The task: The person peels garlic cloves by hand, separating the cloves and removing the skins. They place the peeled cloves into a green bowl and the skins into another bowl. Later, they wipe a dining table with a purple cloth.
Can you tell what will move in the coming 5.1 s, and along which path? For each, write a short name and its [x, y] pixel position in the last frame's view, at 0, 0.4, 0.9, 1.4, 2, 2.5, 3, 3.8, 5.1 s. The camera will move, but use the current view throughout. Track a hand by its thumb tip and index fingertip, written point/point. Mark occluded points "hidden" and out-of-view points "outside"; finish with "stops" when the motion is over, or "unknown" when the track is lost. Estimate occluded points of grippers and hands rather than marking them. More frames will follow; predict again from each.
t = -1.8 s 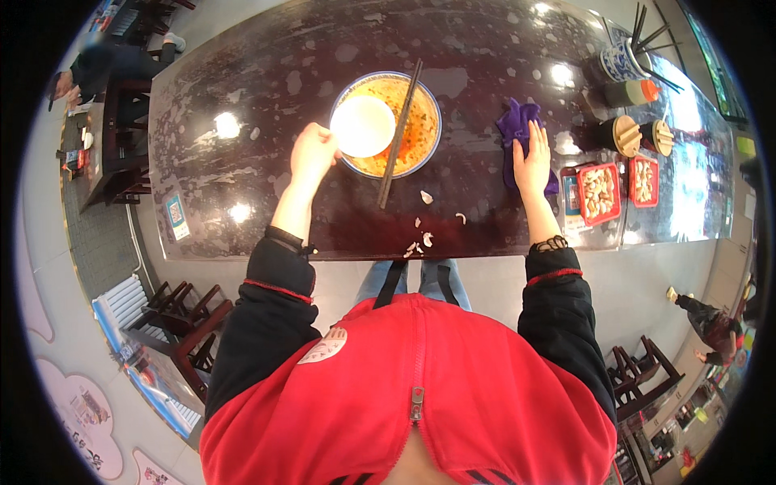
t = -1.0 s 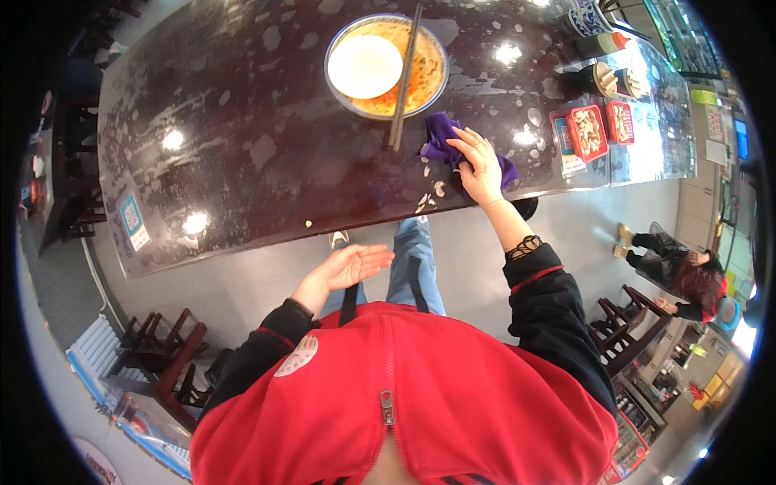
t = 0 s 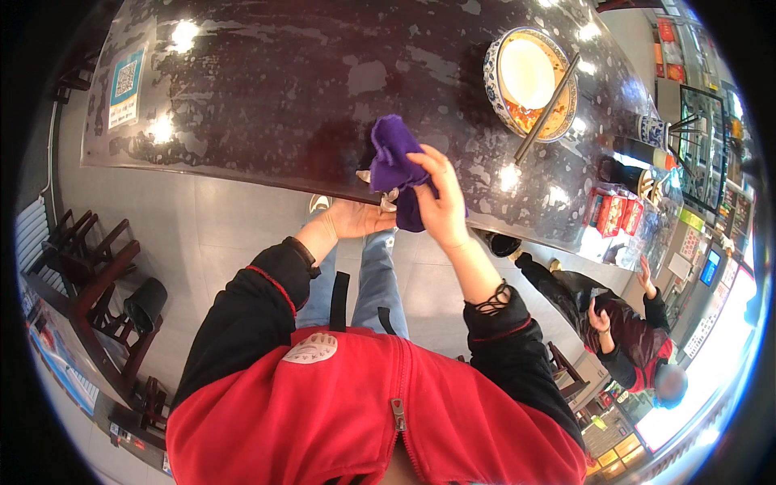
purple cloth: [399, 164] [459, 157] [438, 135] [403, 150] [360, 158] [474, 166] [380, 14] [593, 176] [562, 270]
garlic skin scraps: [383, 194] [386, 189] [386, 189] [386, 189] [374, 196] [372, 208] [325, 263] [343, 275] hidden
left hand: [365, 168]/[403, 183] [371, 169]/[406, 187] [370, 175]/[404, 196] [364, 174]/[390, 184] [355, 170]/[391, 188] [368, 189]/[385, 201] [330, 243]/[340, 253] [374, 256]/[382, 270] [464, 272]/[459, 279]
right hand: [420, 182]/[415, 155] [466, 161]/[473, 132] [451, 167]/[445, 136] [428, 156]/[418, 126] [383, 172]/[361, 158] [502, 155]/[504, 135] [326, 55]/[335, 27] [593, 186]/[604, 175] [545, 285]/[552, 276]

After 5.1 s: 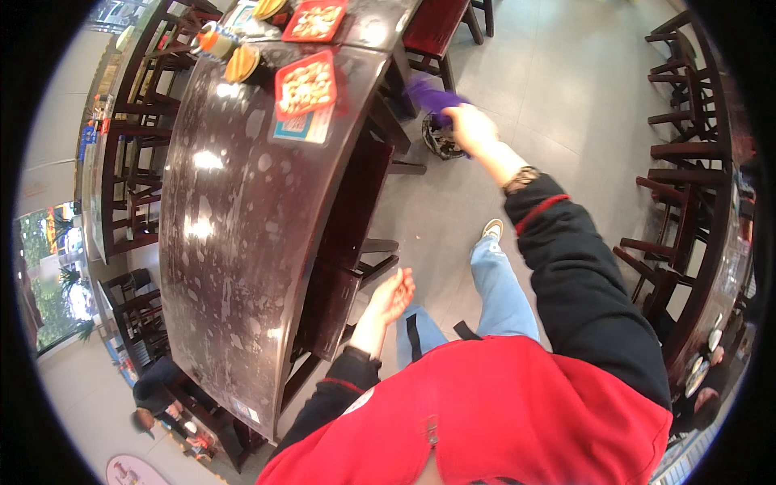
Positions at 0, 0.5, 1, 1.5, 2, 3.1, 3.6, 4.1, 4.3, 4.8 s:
purple cloth: [434, 101] [619, 195] [624, 88] outside hidden hidden hidden hidden hidden hidden
left hand: [397, 267]/[408, 270] [425, 155]/[435, 157] [495, 79]/[499, 82] outside unknown
right hand: [455, 130]/[445, 117] [626, 191]/[621, 178] [631, 89]/[628, 92] outside unknown

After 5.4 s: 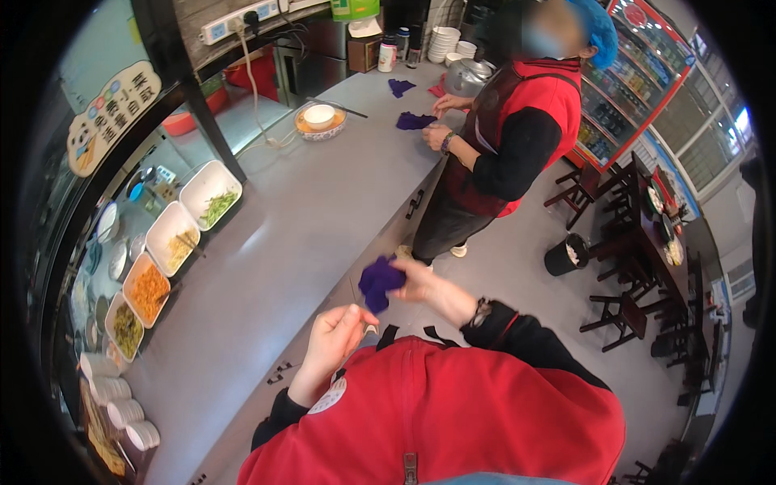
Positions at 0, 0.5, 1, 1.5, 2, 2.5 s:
purple cloth: [381, 283] [419, 106] hidden hidden hidden hidden
left hand: [353, 303]/[372, 322] [451, 256]/[458, 261] [591, 324]/[590, 320] [624, 345]/[622, 348] [603, 171]/[607, 174] [577, 207]/[576, 207]
right hand: [389, 260]/[380, 262] [418, 186]/[409, 192] [535, 269]/[536, 273] [590, 288]/[584, 284] [573, 228]/[571, 233] [601, 195]/[595, 196]

